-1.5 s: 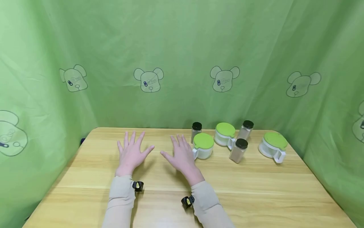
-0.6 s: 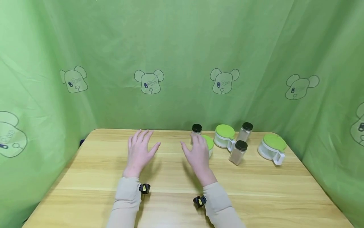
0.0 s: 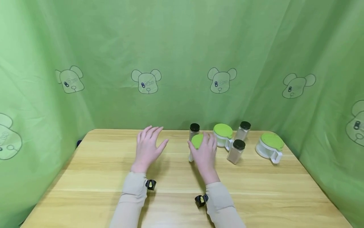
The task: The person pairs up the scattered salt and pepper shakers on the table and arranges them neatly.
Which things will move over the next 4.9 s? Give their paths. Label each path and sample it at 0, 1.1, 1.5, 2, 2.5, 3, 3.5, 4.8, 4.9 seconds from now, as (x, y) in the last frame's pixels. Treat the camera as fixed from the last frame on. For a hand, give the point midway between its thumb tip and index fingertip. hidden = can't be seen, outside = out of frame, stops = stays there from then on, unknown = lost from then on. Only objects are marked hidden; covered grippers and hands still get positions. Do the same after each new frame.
green-lidded seasoning pot: (200, 146) (201, 148) (203, 149) (205, 149) stops
left hand: (175, 133) (191, 131) (193, 128) (202, 127) (206, 129) (204, 129) (203, 130) (201, 131) (200, 131)
right hand: (205, 136) (210, 142) (214, 144) stops

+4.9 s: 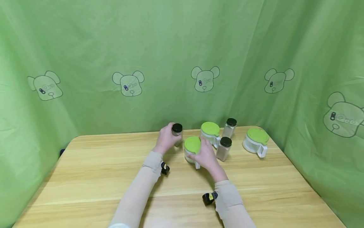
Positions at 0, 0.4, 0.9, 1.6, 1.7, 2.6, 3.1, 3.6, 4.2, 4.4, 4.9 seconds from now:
black-capped glass shaker: (177, 135) (174, 135) (170, 136) (160, 139) (158, 140) (142, 144) (134, 147) (128, 149) (121, 153) (118, 155) (112, 157)
green-lidded seasoning pot: (193, 150) (193, 150) (192, 149) (188, 149) (187, 150) (179, 152) (174, 154) (168, 155) (158, 156) (154, 157) (146, 158)
left hand: (187, 131) (185, 131) (180, 133) (170, 135) (169, 136) (154, 141) (145, 143) (138, 145) (131, 148) (128, 149) (123, 152)
right hand: (203, 145) (203, 145) (201, 145) (197, 145) (196, 145) (188, 147) (182, 149) (177, 150) (167, 152) (162, 152) (155, 153)

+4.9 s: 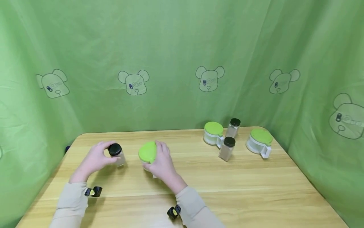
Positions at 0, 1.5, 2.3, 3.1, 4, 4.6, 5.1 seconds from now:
black-capped glass shaker: (117, 155) (104, 162) (102, 163) stops
green-lidded seasoning pot: (150, 156) (128, 159) (123, 161) hidden (121, 163) stops
left hand: (128, 150) (117, 158) (115, 158) (113, 157) (110, 157) stops
right hand: (159, 151) (139, 154) (134, 155) unknown

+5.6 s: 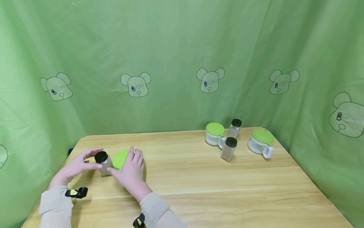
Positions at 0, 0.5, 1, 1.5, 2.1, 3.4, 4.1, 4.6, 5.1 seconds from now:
left hand: (112, 155) (109, 148) (115, 146) (131, 145) (144, 149) (165, 160) (182, 160) (196, 154) (212, 149)
right hand: (131, 156) (136, 151) (143, 152) (152, 155) (169, 158) (206, 150) (222, 142) (231, 135) (245, 127)

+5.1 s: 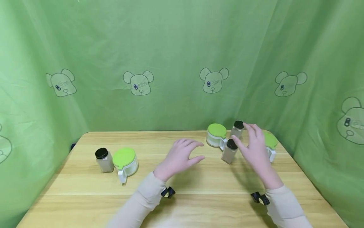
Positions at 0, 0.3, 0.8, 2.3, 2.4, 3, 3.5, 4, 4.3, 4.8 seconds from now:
left hand: (212, 150) (221, 144) (231, 139) (236, 143) (237, 144) (238, 145) (241, 147) (245, 150) stops
right hand: (247, 129) (256, 126) (269, 124) (279, 135) unknown

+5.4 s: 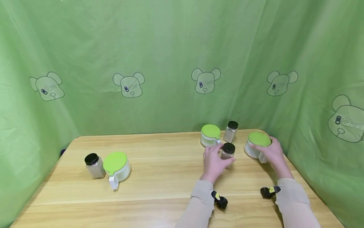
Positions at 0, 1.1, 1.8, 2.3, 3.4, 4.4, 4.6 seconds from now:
black-capped glass shaker: (227, 155) (218, 154) (217, 154) (211, 153) (191, 152) (176, 153) (173, 154)
green-lidded seasoning pot: (258, 145) (256, 143) (253, 144) (252, 145) (242, 149) (226, 152) (223, 152)
left hand: (238, 151) (229, 149) (228, 150) (221, 149) (202, 148) (187, 149) (184, 150)
right hand: (269, 140) (266, 138) (263, 139) (264, 141) (252, 145) (236, 147) (232, 147)

